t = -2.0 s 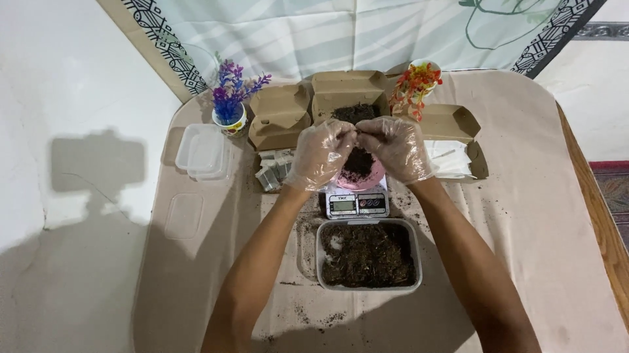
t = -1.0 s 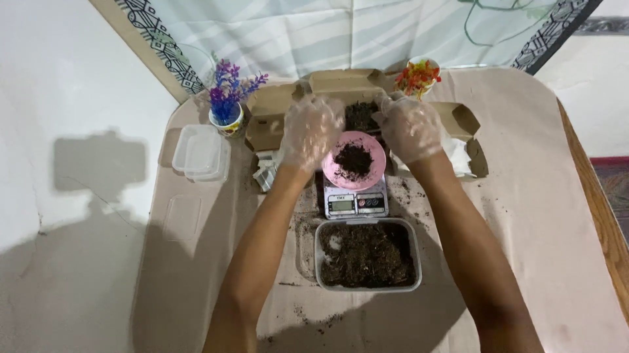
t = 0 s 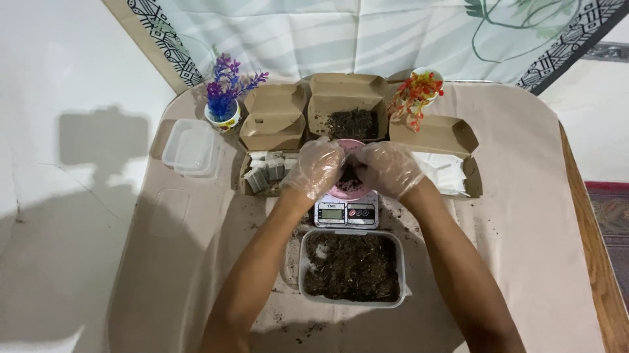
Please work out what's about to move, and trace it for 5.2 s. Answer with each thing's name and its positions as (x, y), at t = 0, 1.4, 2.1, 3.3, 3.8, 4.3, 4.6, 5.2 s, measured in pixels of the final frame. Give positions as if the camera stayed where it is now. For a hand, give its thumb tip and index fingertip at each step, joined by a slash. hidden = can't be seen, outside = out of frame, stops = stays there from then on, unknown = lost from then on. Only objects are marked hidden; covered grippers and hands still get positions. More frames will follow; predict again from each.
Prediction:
left hand: (335, 171)/(332, 171) (339, 160)/(341, 149) (334, 167)/(333, 166) (331, 175)/(330, 169) (333, 175)/(334, 167) (330, 172)/(332, 170) (342, 165)/(345, 167) (333, 156)/(341, 172)
right hand: (352, 168)/(362, 164) (371, 137)/(373, 128) (360, 162)/(364, 164) (366, 170)/(375, 167) (368, 141)/(372, 139) (364, 175)/(365, 175) (361, 146)/(360, 151) (365, 164)/(361, 171)

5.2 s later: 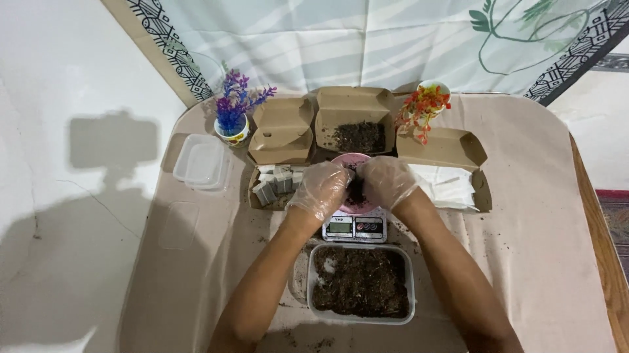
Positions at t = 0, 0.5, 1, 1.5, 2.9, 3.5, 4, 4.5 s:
left hand: (342, 172)/(350, 188) (347, 180)/(343, 186) (346, 188)/(344, 185) (344, 189)/(342, 186) (342, 189)/(344, 188) (339, 188)/(341, 186) (341, 190)/(342, 189) (346, 186)/(345, 186)
right hand: (374, 179)/(370, 186) (364, 188)/(367, 186) (370, 171)/(378, 171) (365, 177)/(372, 176) (374, 188)/(378, 190) (374, 188)/(376, 187) (368, 196)/(375, 189) (361, 178)/(379, 181)

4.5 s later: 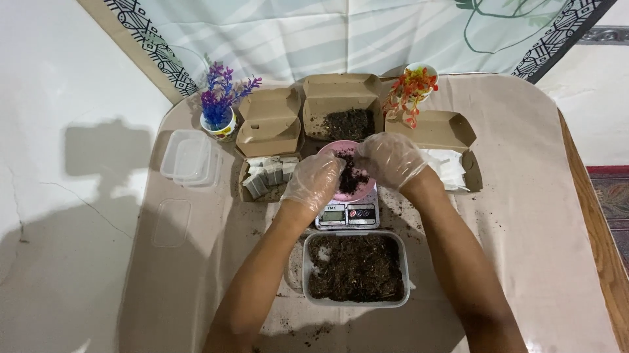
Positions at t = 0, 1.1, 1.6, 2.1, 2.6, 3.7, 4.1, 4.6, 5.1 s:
right hand: (349, 164)/(368, 166) (351, 174)/(355, 176) (352, 175)/(356, 170) (348, 169)/(361, 167) (353, 165)/(353, 165) (348, 149)/(363, 153) (356, 174)/(358, 173) (351, 176)/(356, 179) (349, 161)/(360, 161)

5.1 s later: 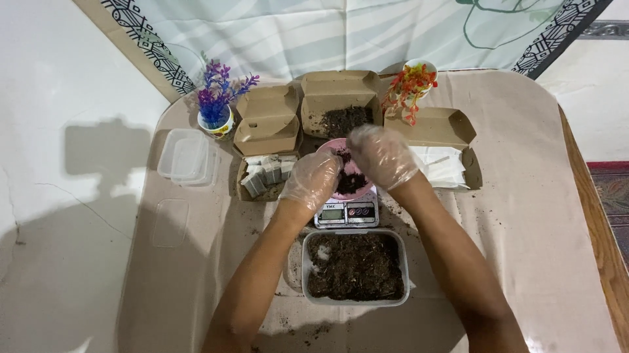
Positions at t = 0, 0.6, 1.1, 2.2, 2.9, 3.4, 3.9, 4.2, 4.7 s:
right hand: (348, 160)/(359, 160) (348, 174)/(356, 168) (350, 175)/(357, 173) (344, 177)/(348, 174) (342, 172)/(349, 169) (348, 165)/(350, 163) (351, 168)/(362, 165) (344, 194)/(358, 181) (360, 148)/(370, 154)

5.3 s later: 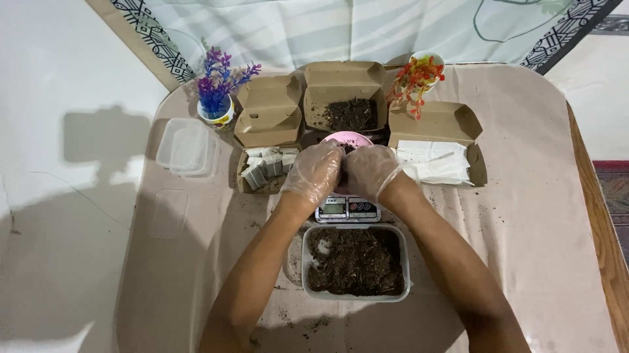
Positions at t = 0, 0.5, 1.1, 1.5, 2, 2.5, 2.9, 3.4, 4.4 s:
right hand: (344, 183)/(354, 180) (353, 175)/(369, 173) (359, 135)/(367, 151) (355, 175)/(362, 166) (355, 160)/(357, 161) (359, 133)/(360, 130) (353, 167)/(349, 163) (355, 163)/(355, 163) (347, 163)/(357, 158)

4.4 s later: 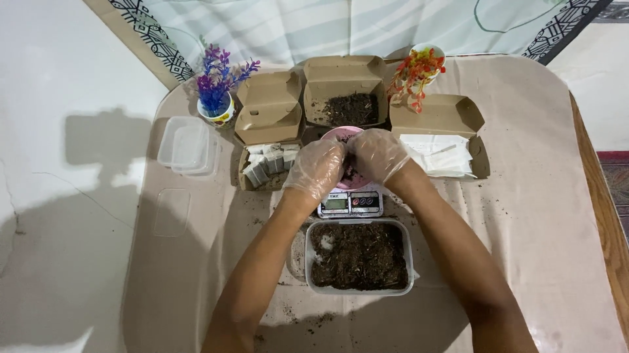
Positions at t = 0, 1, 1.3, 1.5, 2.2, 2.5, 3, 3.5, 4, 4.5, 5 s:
left hand: (338, 158)/(338, 161) (335, 159)/(335, 163) (334, 158)/(336, 162) (336, 163)/(337, 166) (337, 160)/(339, 161) (335, 166)/(335, 168) (334, 158)/(337, 157) (336, 160)/(336, 160) (341, 158)/(344, 145) (339, 171)/(333, 167) (337, 172)/(334, 167)
right hand: (349, 156)/(358, 151) (355, 159)/(362, 155) (357, 147)/(361, 143) (352, 141)/(358, 135) (360, 158)/(360, 155) (358, 153)/(358, 153) (341, 187)/(355, 167) (353, 141)/(367, 144) (369, 135)/(369, 147) (352, 173)/(368, 166) (358, 158)/(360, 165)

